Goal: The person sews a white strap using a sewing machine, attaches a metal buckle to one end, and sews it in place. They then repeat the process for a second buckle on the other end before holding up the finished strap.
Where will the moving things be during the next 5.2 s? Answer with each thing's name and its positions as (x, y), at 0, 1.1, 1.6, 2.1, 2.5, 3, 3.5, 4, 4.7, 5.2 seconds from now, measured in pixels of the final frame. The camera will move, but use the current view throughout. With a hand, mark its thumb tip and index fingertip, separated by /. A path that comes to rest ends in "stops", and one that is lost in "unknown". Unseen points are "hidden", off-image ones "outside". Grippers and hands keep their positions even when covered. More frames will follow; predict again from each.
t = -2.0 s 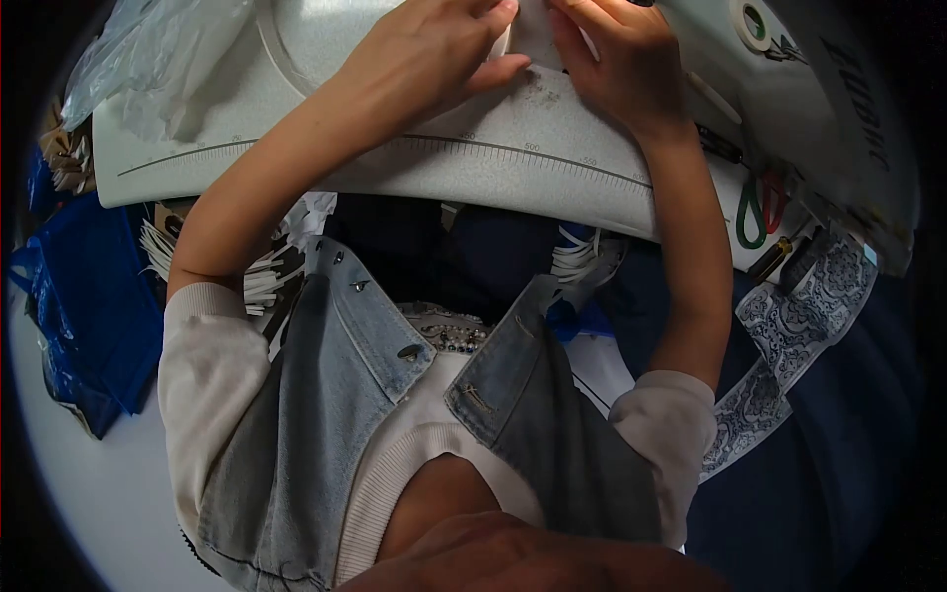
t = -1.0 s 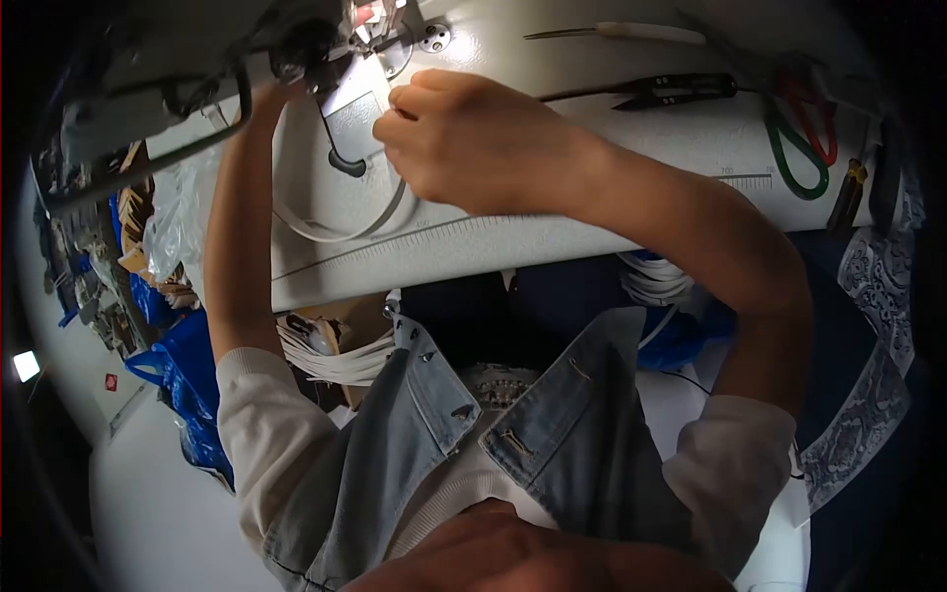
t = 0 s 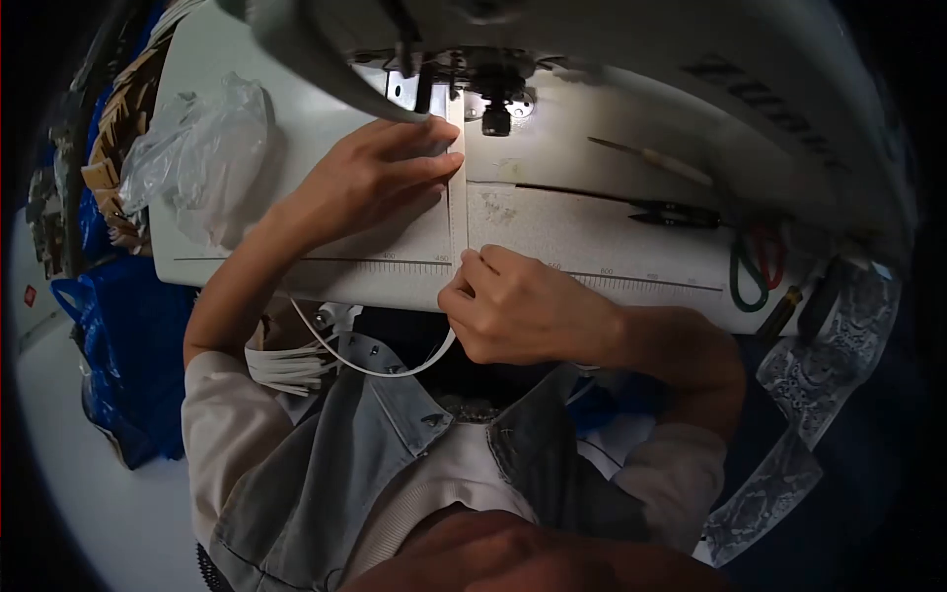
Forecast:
white strap with metal buckles: (457, 207) (472, 195) (469, 206) (468, 190) (466, 156) (468, 133) (466, 138) (466, 132) (469, 121) (465, 124)
left hand: (427, 186)/(450, 159) (377, 190)/(401, 171) (434, 199)/(462, 187) (435, 210)/(461, 198) (440, 167)/(459, 147) (429, 126)/(454, 96) (452, 172)/(473, 148) (446, 154)/(475, 116) (456, 170)/(482, 108) (457, 163)/(482, 107)
right hand: (482, 314)/(492, 301) (496, 303)/(479, 278) (506, 329)/(491, 313) (497, 341)/(496, 319) (483, 313)/(498, 285) (484, 235)/(485, 202) (475, 266)/(489, 238) (485, 233)/(473, 196) unknown

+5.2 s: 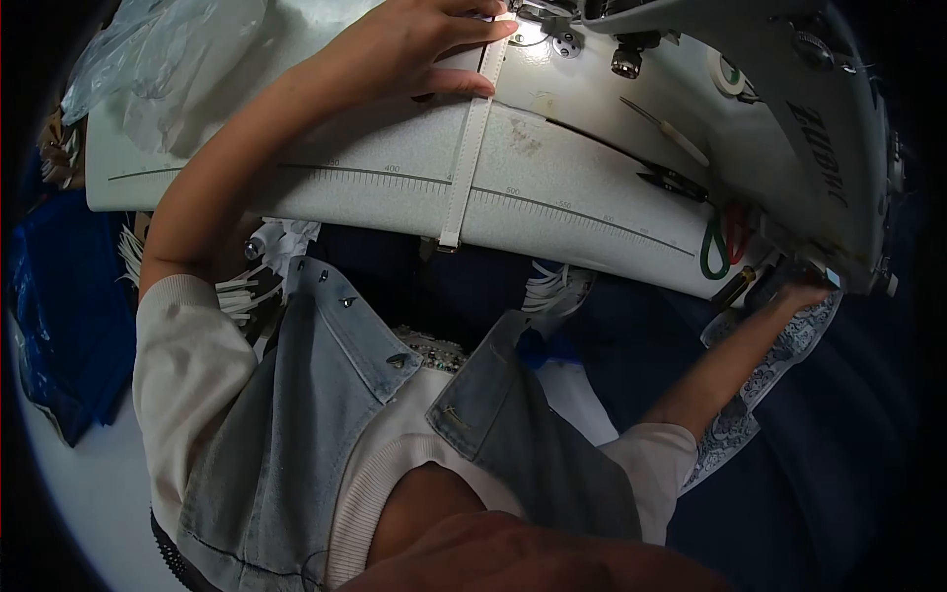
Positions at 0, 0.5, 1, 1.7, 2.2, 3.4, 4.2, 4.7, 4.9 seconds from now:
white strap with metal buckles: (496, 44) (490, 55) (490, 57) (497, 38) (431, 81) (428, 181) (446, 439) stops
left hand: (473, 81)/(520, 32) (459, 86)/(507, 37) (447, 95)/(497, 46) (437, 76)/(486, 33) (398, 169)/(434, 126) outside (457, 326)/(493, 318) (484, 315)/(511, 314) (483, 317)/(508, 319)
right hand: (837, 284)/(839, 265) (847, 284)/(847, 265) (829, 305)/(830, 294) (820, 315)/(821, 303) (665, 210)/(675, 190) (512, 317)/(511, 320) (568, 325)/(594, 273) (533, 324)/(570, 252) (541, 323)/(572, 257)

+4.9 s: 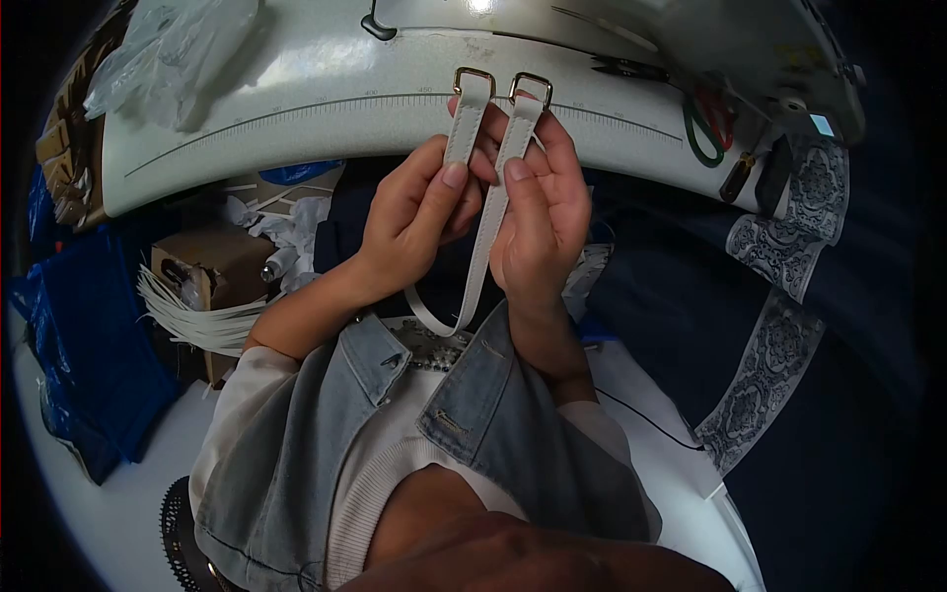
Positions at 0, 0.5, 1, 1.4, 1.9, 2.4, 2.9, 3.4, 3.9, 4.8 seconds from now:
white strap with metal buckles: (448, 332) (450, 335) (450, 340) (426, 228) (427, 253) (430, 253) (425, 261) (430, 291) (460, 185) (563, 199)
left hand: (456, 165)/(487, 176) (458, 177)/(491, 172) (452, 212)/(493, 161) (438, 135)/(450, 103) (463, 162)/(457, 127) (464, 173)/(463, 125) (470, 165)/(466, 115) (429, 132)/(469, 117) (208, 130)/(251, 94) (228, 118)/(271, 90)
right hand: (517, 161)/(526, 96) (516, 176)/(508, 94) (515, 207)/(510, 92) (541, 137)/(530, 103) (545, 160)/(492, 85) (532, 180)/(481, 89) (546, 176)/(484, 91) (565, 160)/(509, 86) (749, 253)/(747, 249) (763, 296)/(759, 300)

